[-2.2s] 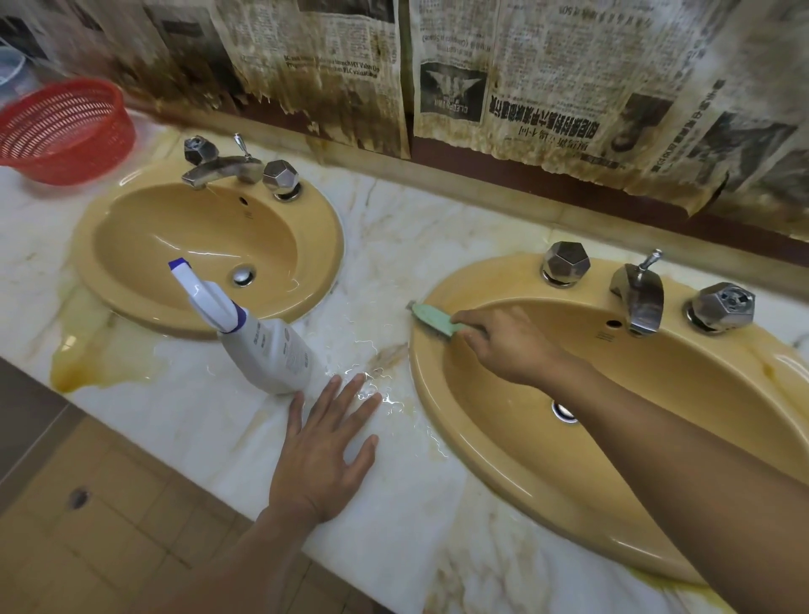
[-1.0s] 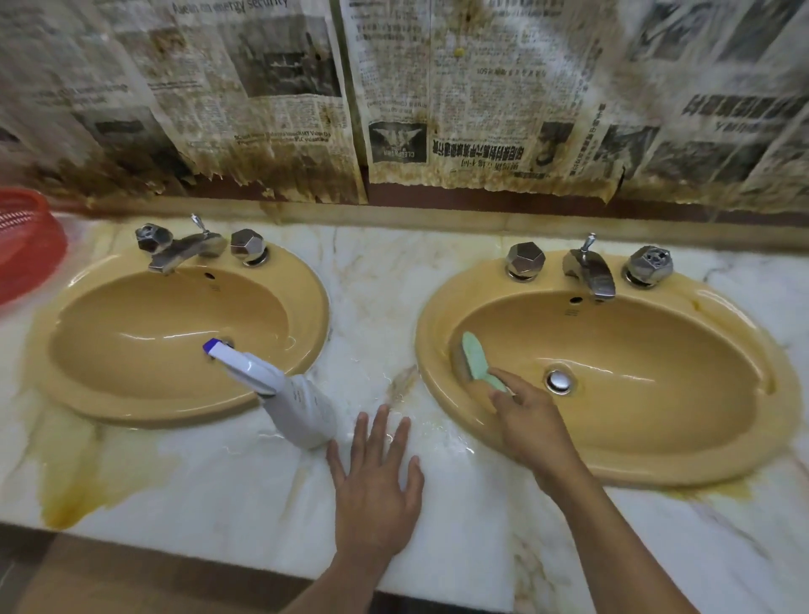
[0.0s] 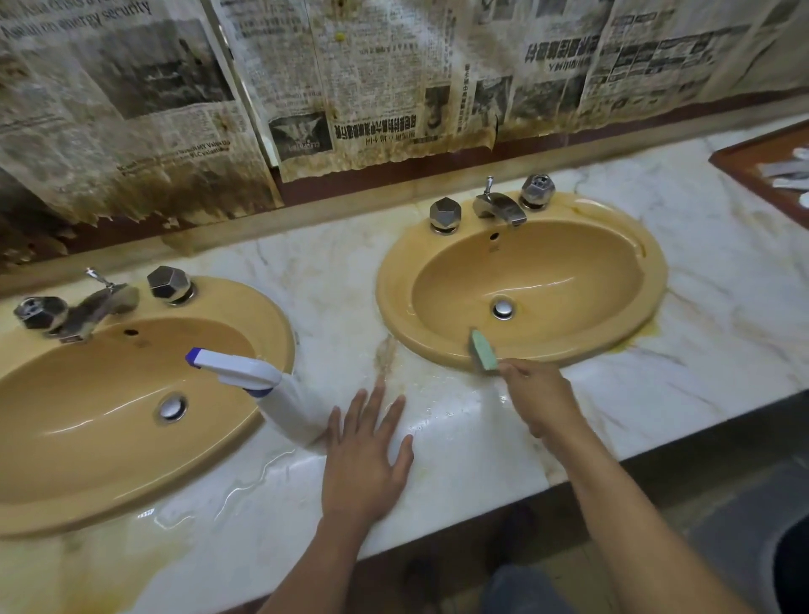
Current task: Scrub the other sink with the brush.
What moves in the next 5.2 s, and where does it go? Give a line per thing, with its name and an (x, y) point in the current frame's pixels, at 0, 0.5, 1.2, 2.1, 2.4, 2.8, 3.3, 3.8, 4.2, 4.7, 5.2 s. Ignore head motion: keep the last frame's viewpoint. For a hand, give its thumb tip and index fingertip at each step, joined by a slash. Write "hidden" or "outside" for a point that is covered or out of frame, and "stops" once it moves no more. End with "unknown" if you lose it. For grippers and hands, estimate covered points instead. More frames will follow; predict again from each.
light green scrub brush: (487, 358) (455, 352) (450, 357) (518, 384) (505, 383) (596, 375) (532, 354) (567, 352) (523, 365) (492, 359) (552, 350)
right hand: (509, 367)/(498, 384) (476, 355)/(469, 372) (470, 376)/(467, 356) (543, 401)/(529, 382) (534, 396)/(517, 376) (631, 387)/(610, 371) (560, 374)/(541, 352) (589, 367)/(573, 349) (546, 387)/(530, 358) (525, 388)/(506, 366) (573, 364)/(564, 359)

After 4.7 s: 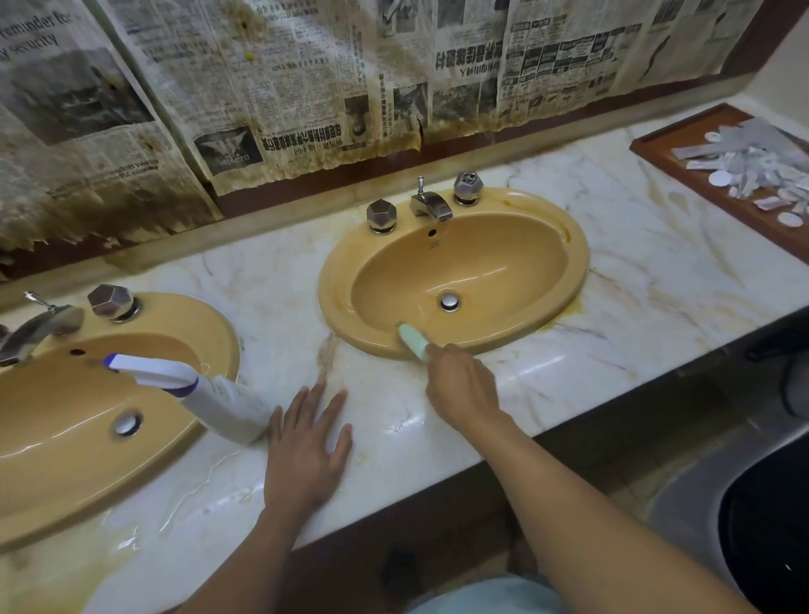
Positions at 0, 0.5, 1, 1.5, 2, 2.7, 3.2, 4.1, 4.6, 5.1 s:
light green scrub brush: (418, 346) (475, 333) (553, 312) (566, 333) (552, 333) (551, 331) (555, 328) (537, 311) (544, 318) (562, 306)
left hand: (344, 427)/(340, 392) (344, 427)/(339, 392) (344, 423)/(339, 392) (433, 396)/(358, 364) (451, 396)/(369, 357) (459, 393)/(372, 356) (458, 393)/(371, 355) (465, 386)/(369, 351) (470, 385)/(373, 350) (458, 392)/(370, 351)
right hand: (449, 369)/(433, 351) (492, 343)/(487, 340) (567, 326)/(564, 316) (590, 345)/(575, 327) (578, 337)/(557, 324) (575, 333)/(552, 322) (582, 324)/(558, 317) (560, 315)/(547, 320) (566, 327)/(544, 311) (590, 315)/(566, 299)

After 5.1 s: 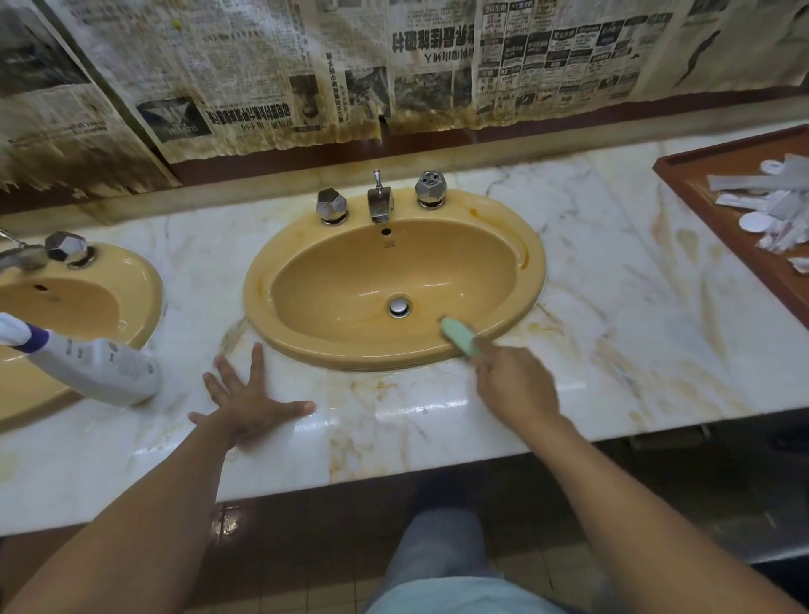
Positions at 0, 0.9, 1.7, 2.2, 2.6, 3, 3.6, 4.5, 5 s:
light green scrub brush: (464, 341) (549, 300) (551, 262) (553, 271) (543, 313) (544, 223) (524, 258) (501, 222) (507, 206)
left hand: (322, 407)/(257, 344) (333, 380)/(255, 332) (335, 371)/(258, 332) (337, 371)/(257, 330) (337, 370)/(257, 328) (338, 373)/(257, 327) (319, 360)/(258, 337) stops
right hand: (488, 358)/(474, 334) (561, 313)/(548, 311) (565, 277)/(554, 281) (562, 286)/(558, 286) (557, 329)/(550, 322) (563, 234)/(553, 240) (537, 270)/(527, 280) (515, 236)/(508, 243) (520, 212)/(511, 212)

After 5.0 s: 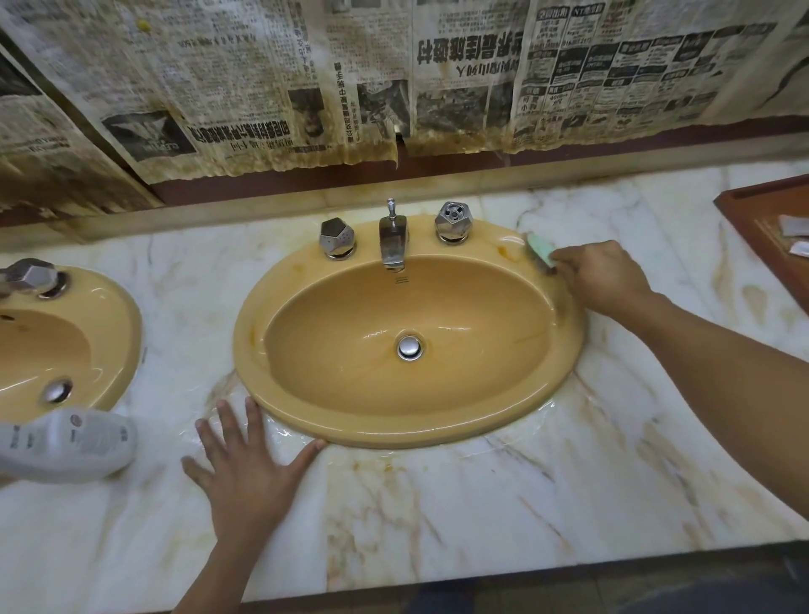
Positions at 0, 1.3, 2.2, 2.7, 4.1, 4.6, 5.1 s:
light green scrub brush: (545, 254) (572, 263) (548, 280) (510, 242) (474, 229) (464, 242) (476, 219)
right hand: (562, 265)/(550, 261) (589, 276)/(579, 270) (558, 297)/(554, 284) (527, 248)/(520, 262) (479, 253)/(470, 244) (468, 266)/(457, 261) (486, 216)/(479, 218)

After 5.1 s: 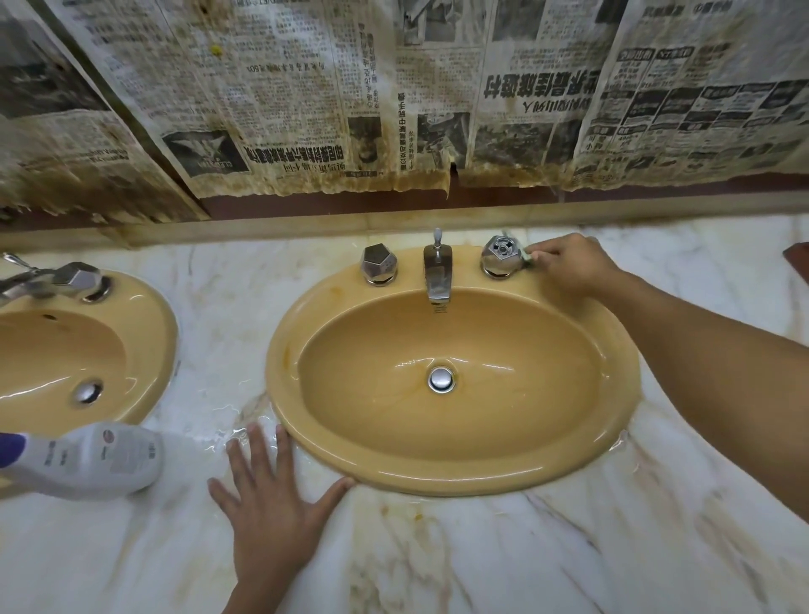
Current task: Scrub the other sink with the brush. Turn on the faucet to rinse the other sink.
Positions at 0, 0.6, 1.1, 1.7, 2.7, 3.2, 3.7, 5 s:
light green scrub brush: (526, 256) (632, 379) (501, 465) (331, 473) (192, 465) stops
left hand: (347, 477)/(285, 435) (346, 478)/(286, 439) (323, 586)/(302, 516) (233, 613)/(222, 543) (201, 549)/(201, 503) (340, 419)/(342, 395) (351, 414)/(348, 423) (352, 412)/(345, 421)
right hand: (537, 254)/(528, 254) (658, 398)/(639, 382) (512, 507)/(496, 461) (351, 513)/(334, 461) (236, 475)/(216, 438) (498, 308)/(506, 274) (478, 261)/(493, 251) (487, 273)/(482, 247)

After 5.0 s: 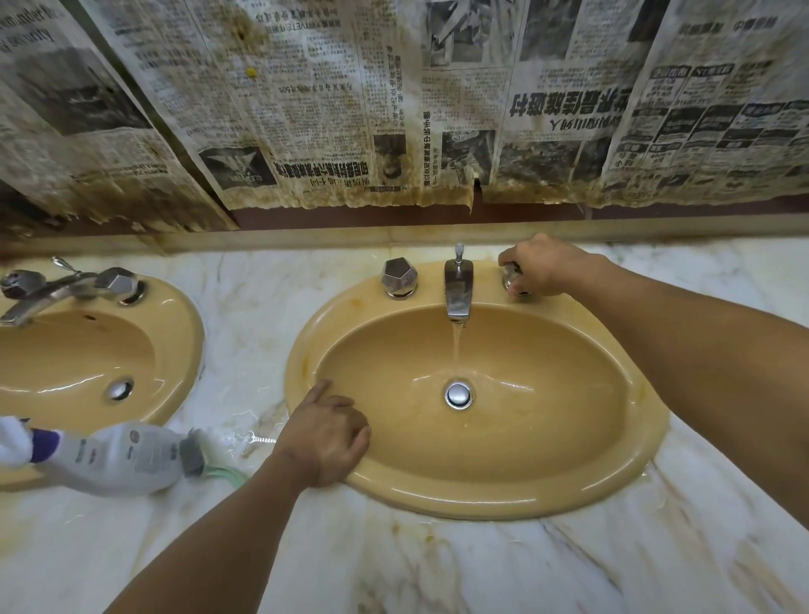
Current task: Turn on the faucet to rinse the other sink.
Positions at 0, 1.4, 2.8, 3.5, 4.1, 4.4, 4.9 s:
left hand: (366, 425)/(360, 434) (367, 423)/(366, 431) (428, 416)/(446, 381) (401, 413)/(420, 375) (422, 423)/(438, 392) (428, 410)/(440, 374) (409, 380)/(433, 353)
right hand: (508, 290)/(504, 263) (524, 339)/(531, 315) (461, 333)/(441, 339) (473, 333)/(451, 340) (468, 341)/(449, 346) (475, 346)/(453, 351) (476, 308)/(443, 315)

